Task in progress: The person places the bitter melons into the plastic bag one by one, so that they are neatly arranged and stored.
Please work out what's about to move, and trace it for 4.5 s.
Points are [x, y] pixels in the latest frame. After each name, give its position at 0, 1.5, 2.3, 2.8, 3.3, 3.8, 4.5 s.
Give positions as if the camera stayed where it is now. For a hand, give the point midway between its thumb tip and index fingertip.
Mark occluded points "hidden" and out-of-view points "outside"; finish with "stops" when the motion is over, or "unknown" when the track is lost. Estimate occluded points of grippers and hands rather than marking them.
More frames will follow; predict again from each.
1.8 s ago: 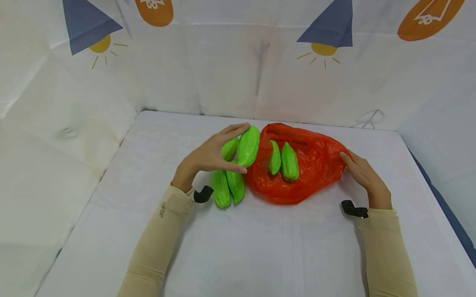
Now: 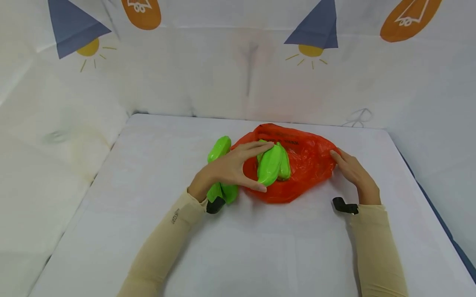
green bitter melon: [270, 165] [296, 156] [297, 162] [293, 163] [293, 164] [293, 161] [292, 160]
left hand: [272, 167] [301, 157] [303, 163] [296, 164] [296, 164] [299, 160] [281, 156]

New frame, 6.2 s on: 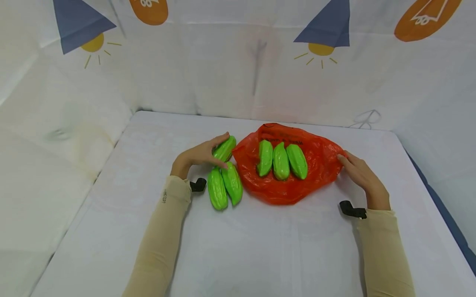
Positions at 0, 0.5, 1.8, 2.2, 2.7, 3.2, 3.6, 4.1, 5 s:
green bitter melon: [225, 149] [224, 149] [224, 148] [228, 138] [235, 132] [243, 130] [255, 139] [266, 148] [282, 162]
left hand: [229, 149] [229, 148] [226, 145] [229, 138] [236, 132] [245, 131] [257, 139] [268, 147] [286, 163]

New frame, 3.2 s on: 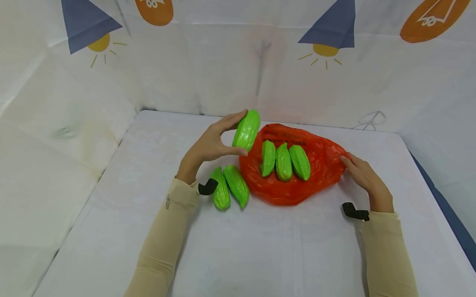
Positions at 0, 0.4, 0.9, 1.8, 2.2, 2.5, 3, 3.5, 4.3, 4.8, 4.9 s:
green bitter melon: [246, 131] [257, 140] [268, 149] [285, 163] [289, 170] [291, 173] [296, 174] [302, 161] [311, 159] stops
left hand: [248, 132] [259, 140] [271, 148] [289, 164] [294, 170] [296, 173] [301, 175] [308, 161] [318, 157] [322, 159] [323, 159]

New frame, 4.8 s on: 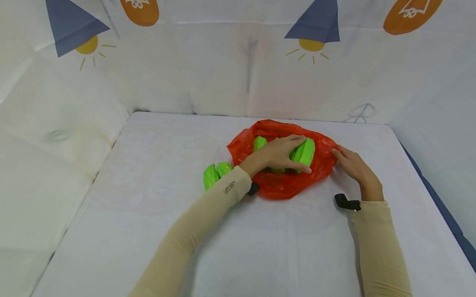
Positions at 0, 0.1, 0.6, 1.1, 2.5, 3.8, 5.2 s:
left hand: [312, 153] [313, 153] [315, 152] [319, 154] [319, 155] [283, 148] [234, 155]

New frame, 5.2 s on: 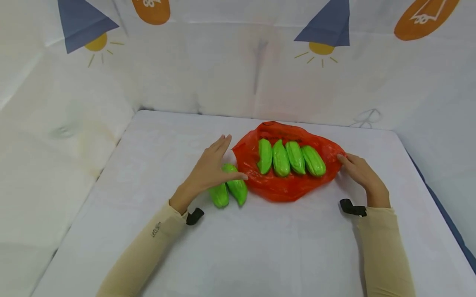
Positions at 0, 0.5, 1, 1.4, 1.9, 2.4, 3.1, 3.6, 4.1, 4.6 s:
green bitter melon: [219, 194] [217, 186] [212, 170] [212, 168] [211, 164] [218, 166] [223, 166] [230, 168] [240, 167] [264, 150]
left hand: [240, 156] [221, 174] [213, 167] [215, 169] [216, 164] [223, 167] [228, 166] [234, 169] [244, 166] [269, 149]

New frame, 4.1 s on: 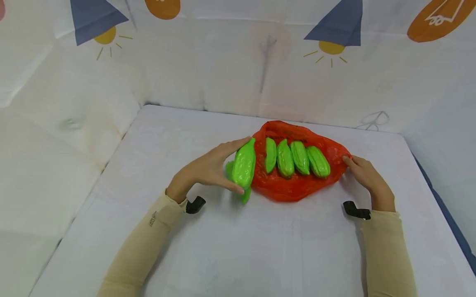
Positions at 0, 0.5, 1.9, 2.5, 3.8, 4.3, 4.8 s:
green bitter melon: [244, 165] [269, 149] [279, 150] [276, 152] [283, 154] stops
left hand: [248, 165] [274, 148] [284, 148] [281, 150] [289, 153] [286, 150] [284, 151]

